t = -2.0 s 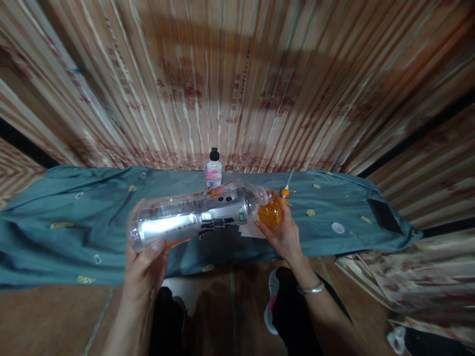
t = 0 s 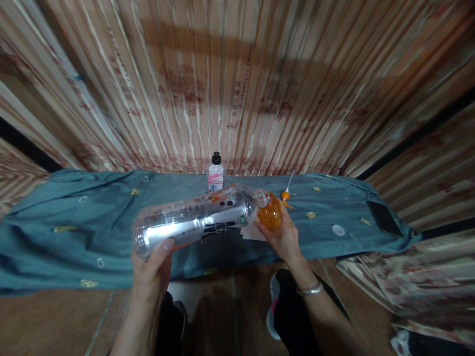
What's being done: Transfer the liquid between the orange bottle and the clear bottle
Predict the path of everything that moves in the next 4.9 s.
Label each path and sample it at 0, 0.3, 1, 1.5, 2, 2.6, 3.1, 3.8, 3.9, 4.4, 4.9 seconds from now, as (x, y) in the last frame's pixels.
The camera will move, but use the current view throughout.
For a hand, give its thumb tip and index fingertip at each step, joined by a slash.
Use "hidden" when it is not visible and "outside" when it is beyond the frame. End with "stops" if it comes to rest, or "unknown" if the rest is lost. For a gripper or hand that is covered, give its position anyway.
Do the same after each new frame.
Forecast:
left hand: (172, 233)/(161, 214) (174, 232)/(161, 212) (175, 234)/(157, 207) (175, 234)/(159, 212) (176, 233)/(155, 205) (173, 235)/(153, 206) (173, 235)/(153, 206) (172, 236)/(154, 212) (172, 236)/(157, 214) (172, 235)/(158, 212) (173, 235)/(156, 211)

